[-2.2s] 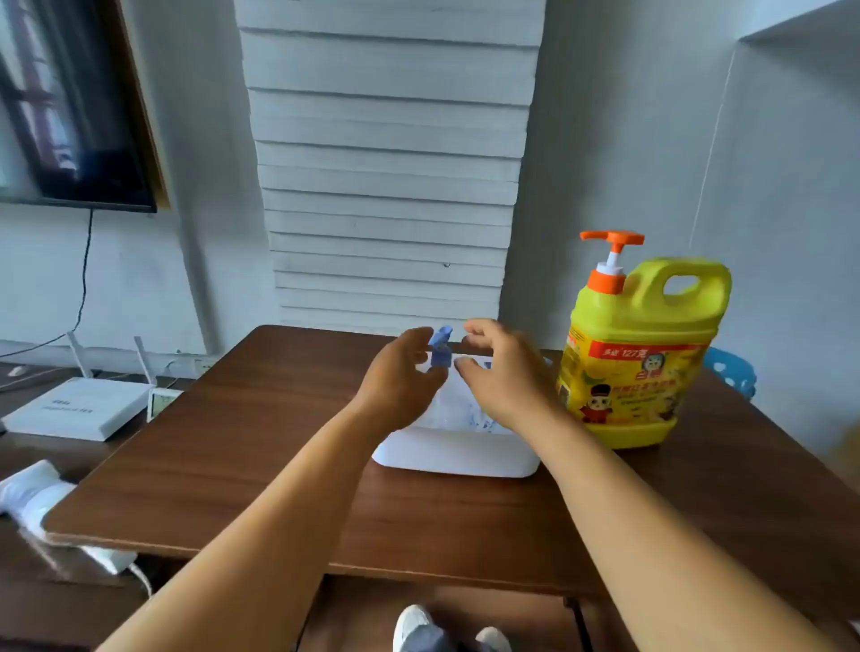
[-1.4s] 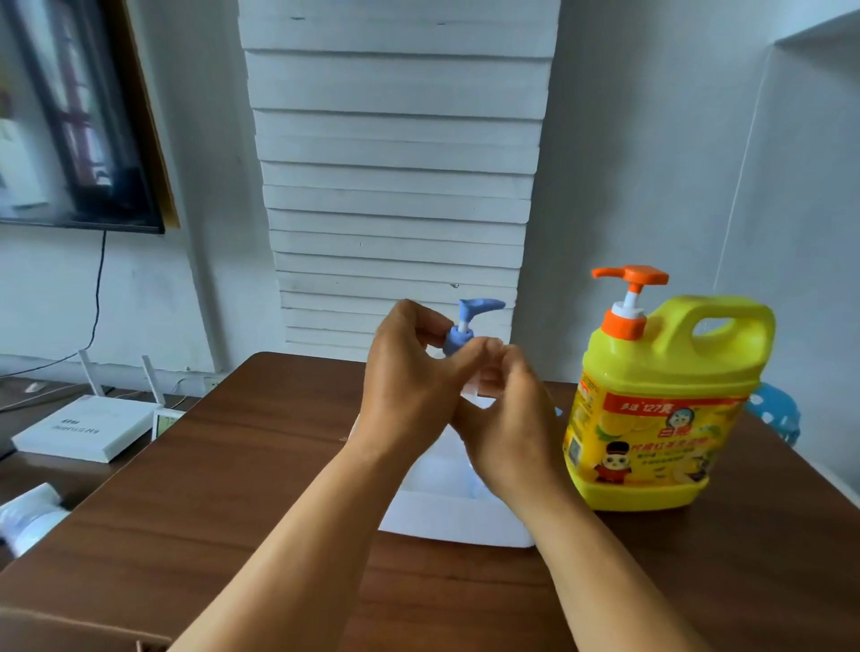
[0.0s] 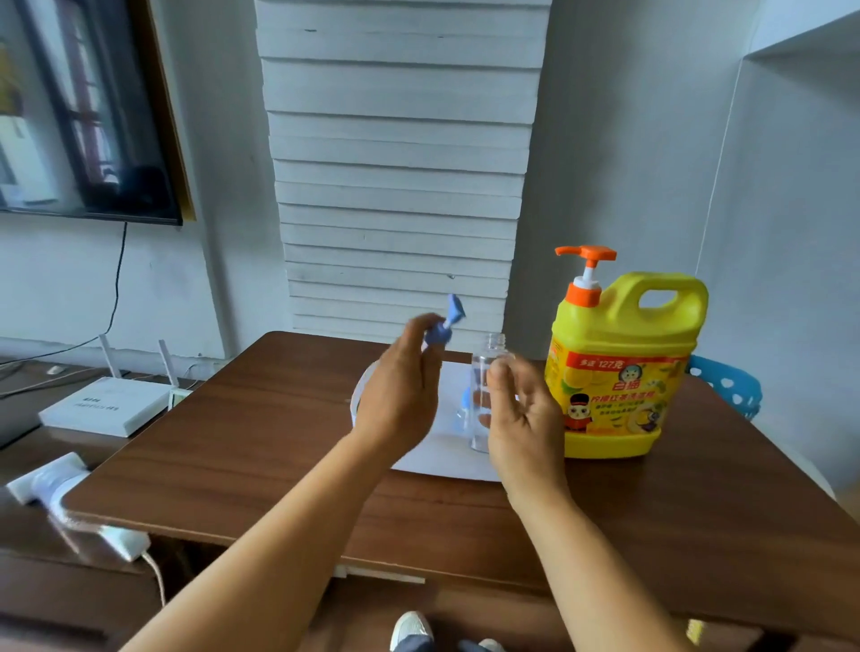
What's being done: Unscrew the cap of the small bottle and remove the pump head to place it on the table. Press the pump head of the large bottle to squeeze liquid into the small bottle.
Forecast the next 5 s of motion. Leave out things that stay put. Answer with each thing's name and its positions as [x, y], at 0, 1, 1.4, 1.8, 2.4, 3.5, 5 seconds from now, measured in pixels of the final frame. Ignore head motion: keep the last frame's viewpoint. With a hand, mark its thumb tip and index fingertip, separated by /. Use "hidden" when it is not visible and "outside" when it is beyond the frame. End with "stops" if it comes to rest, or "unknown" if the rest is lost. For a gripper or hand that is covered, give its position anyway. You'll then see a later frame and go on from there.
small clear plastic bottle: [486, 394] [511, 378] [503, 397] [500, 384] [532, 299] [533, 291] [538, 275]
blue pump head with tube: [441, 331] [458, 450] [463, 470] stops
orange pump head of the large yellow bottle: [590, 254] [590, 254] [590, 254] [590, 254] [590, 254] [575, 267] [580, 253]
left hand: [434, 339]/[443, 319] [458, 449]/[459, 426] [465, 466]/[474, 437] [515, 373]/[515, 350] [543, 294]/[533, 268] [553, 282]/[548, 268] [557, 268]/[553, 255]
right hand: [492, 356]/[484, 350] [520, 350]/[509, 351] [499, 368]/[499, 363] [525, 353]/[491, 354] [600, 234]/[592, 221] [584, 253]/[579, 251] [593, 239]/[585, 241]

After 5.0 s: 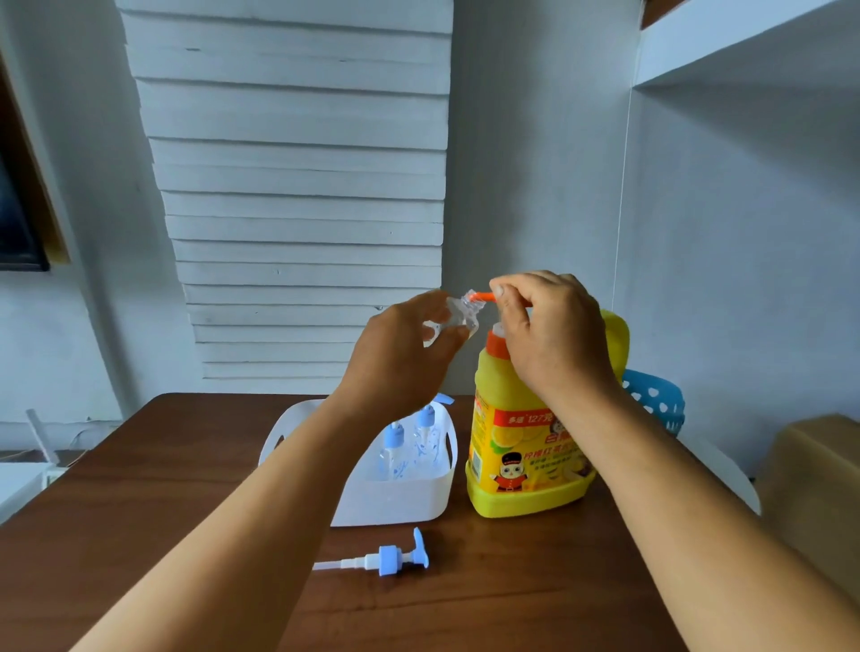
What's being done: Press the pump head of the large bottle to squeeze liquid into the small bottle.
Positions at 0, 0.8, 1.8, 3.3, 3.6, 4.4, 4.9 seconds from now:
small clear plastic bottle: [450, 324] [449, 329] [449, 326] [452, 339] [451, 326] [448, 340] [448, 343]
orange pump head of the large yellow bottle: [493, 297] [490, 299] [492, 299] [496, 315] [495, 300] [492, 314] [491, 316]
left hand: [469, 316]/[465, 299] [469, 323]/[462, 304] [470, 320]/[466, 303] [477, 334]/[473, 322] [476, 322]/[473, 308] [475, 334]/[469, 315] [472, 340]/[465, 314]
right hand: [505, 279]/[499, 280] [503, 279]/[495, 281] [510, 280]/[503, 285] [509, 302]/[505, 302] [511, 281]/[504, 281] [504, 296]/[500, 296] [505, 300]/[501, 295]

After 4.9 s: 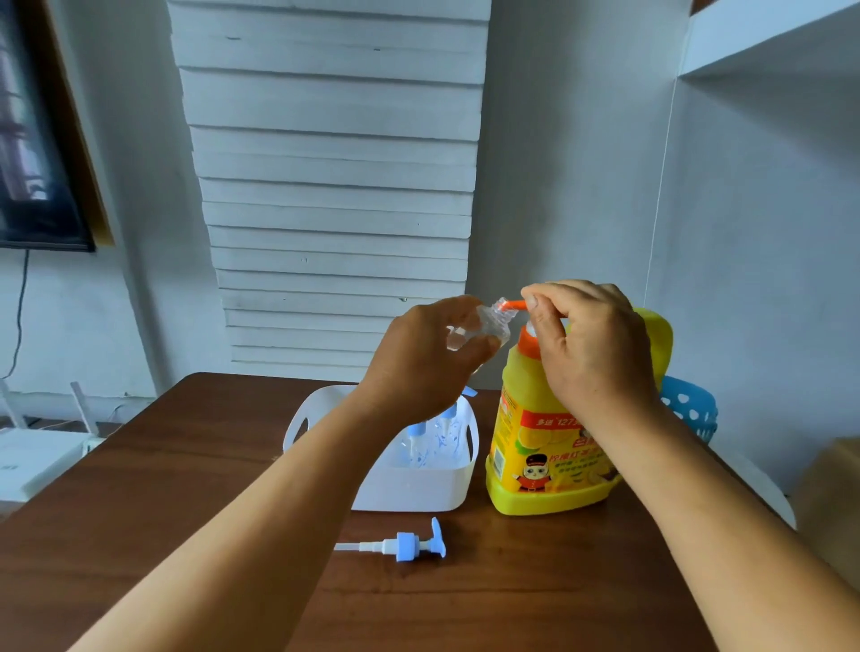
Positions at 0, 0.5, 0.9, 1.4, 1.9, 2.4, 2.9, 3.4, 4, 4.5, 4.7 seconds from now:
orange pump head of the large yellow bottle: [520, 305] [521, 310] [522, 314] [524, 310] [526, 308] [526, 311] [526, 311] [531, 309] [531, 318] [533, 311] [539, 301]
left hand: [499, 329]/[493, 302] [499, 331]/[494, 310] [501, 335]/[492, 311] [500, 331]/[495, 313] [502, 329]/[496, 307] [504, 334]/[497, 311] [503, 333]/[497, 315] [507, 333]/[500, 308] [505, 342]/[502, 318] [507, 337]/[505, 316] [508, 329]/[506, 304]
right hand: [535, 289]/[531, 285] [534, 296]/[533, 289] [535, 302]/[532, 294] [536, 300]/[535, 290] [538, 298]/[537, 289] [538, 299]/[537, 291] [539, 298]/[538, 292] [544, 295]/[540, 291] [546, 307]/[542, 300] [548, 301]/[543, 295] [550, 287]/[546, 284]

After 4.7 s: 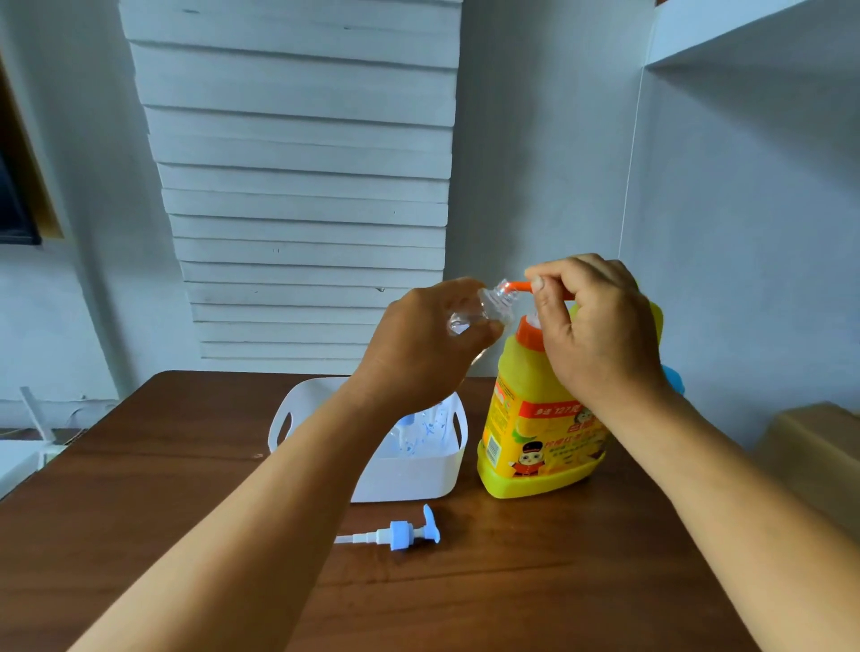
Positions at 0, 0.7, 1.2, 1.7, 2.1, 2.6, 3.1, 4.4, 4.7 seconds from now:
orange pump head of the large yellow bottle: [528, 286] [532, 281] [533, 282] [530, 280] [520, 299] [520, 303] [525, 292] [522, 300] [531, 278]
left hand: [500, 314]/[496, 291] [506, 309]/[500, 286] [507, 309]/[503, 283] [504, 311]/[499, 282] [498, 325]/[490, 294] [498, 326]/[497, 309] [502, 319]/[498, 293] [498, 328]/[497, 305] [506, 305]/[499, 287]
right hand: [540, 273]/[534, 270] [545, 269]/[540, 263] [550, 264]/[543, 263] [545, 265]/[538, 264] [535, 286]/[529, 281] [535, 289]/[528, 282] [538, 281]/[535, 273] [533, 289]/[527, 283] [544, 264]/[535, 260]

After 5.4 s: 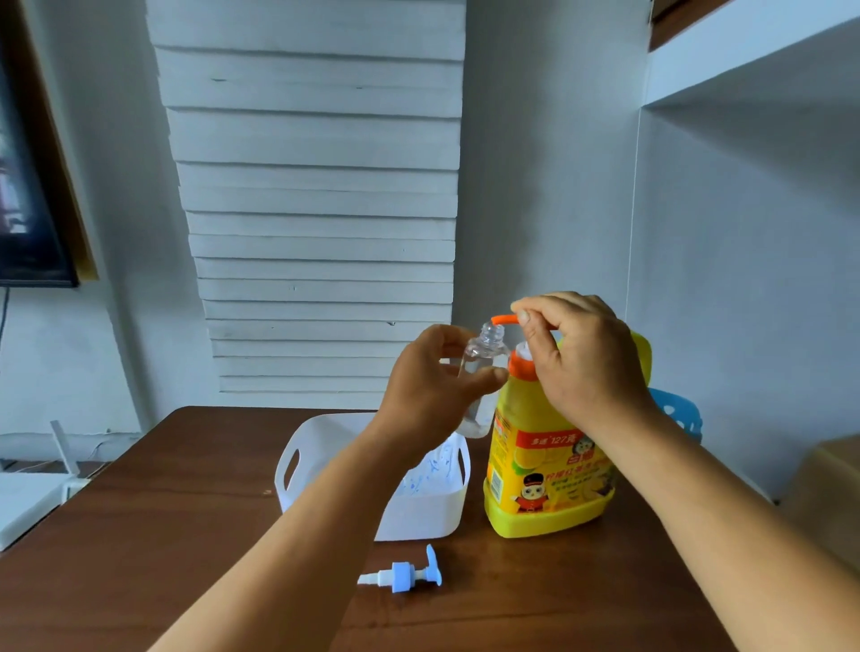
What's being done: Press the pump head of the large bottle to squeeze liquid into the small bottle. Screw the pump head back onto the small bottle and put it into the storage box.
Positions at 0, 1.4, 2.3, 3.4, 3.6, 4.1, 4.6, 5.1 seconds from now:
small clear plastic bottle: [480, 376] [416, 410] [332, 587] [360, 566] stops
blue pump head with tube: [404, 577] [404, 577] [399, 566] [384, 428] [370, 477] [367, 497] stops
left hand: [509, 370]/[481, 340] [436, 388]/[416, 358] [356, 563]/[342, 524] [379, 546]/[363, 501] [381, 548]/[368, 497] [379, 548]/[377, 500] [378, 548]/[367, 491] [376, 547]/[373, 492]
right hand: [527, 308]/[521, 302] [439, 336]/[421, 311] [399, 565]/[392, 542] [378, 407]/[388, 404] [357, 465]/[371, 453] [346, 509]/[365, 486] [362, 493]/[376, 481] [350, 507]/[349, 493]

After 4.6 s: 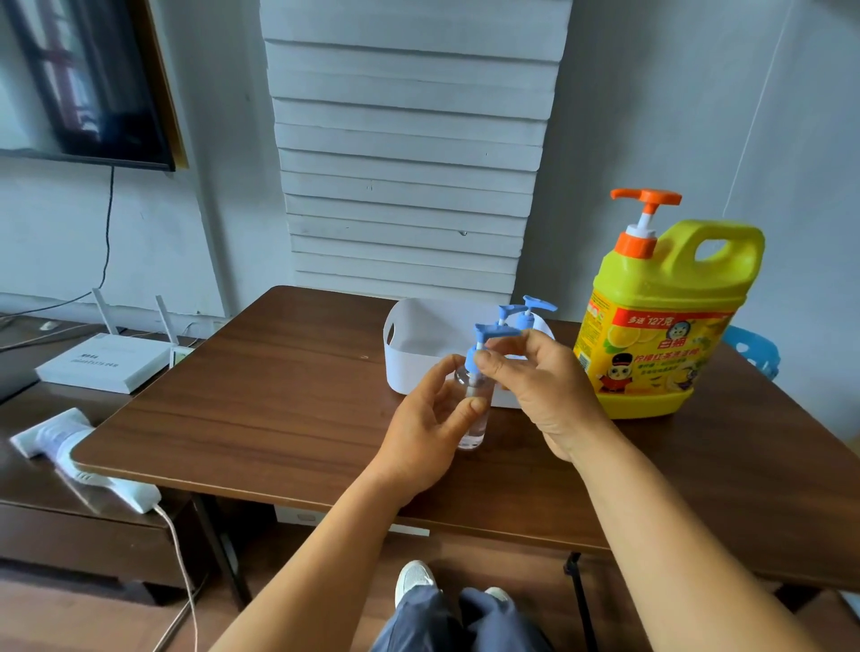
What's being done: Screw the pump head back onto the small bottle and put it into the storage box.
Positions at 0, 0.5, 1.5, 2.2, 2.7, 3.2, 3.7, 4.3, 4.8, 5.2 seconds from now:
small clear plastic bottle: [470, 409] [470, 411] [441, 328] stops
blue pump head with tube: [477, 354] [479, 352] [443, 285] stops
small clear plastic bottle: [498, 353] [498, 353] [498, 353] [481, 331] [496, 359] [489, 370] [488, 374] [482, 377] [446, 350] [450, 350]
blue pump head with tube: [505, 316] [505, 316] [505, 316] [502, 290] [520, 307] [510, 321] [523, 326] [540, 305] [500, 402] [479, 428]
left hand: [483, 396]/[471, 353] [483, 394]/[478, 353] [447, 309]/[434, 297] [520, 323]/[506, 294] [532, 346]/[521, 329] [523, 356]/[523, 346] [516, 364]/[508, 340] [506, 367]/[497, 341] [465, 337]/[443, 313] [467, 338]/[447, 312]
right hand: [473, 349]/[483, 343] [461, 360]/[462, 348] [500, 325]/[497, 279] [511, 264]/[514, 251] [504, 307]/[510, 294] [502, 320]/[496, 318] [502, 326]/[512, 306] [522, 308]/[537, 296] [493, 402]/[483, 382] [484, 416]/[475, 381]

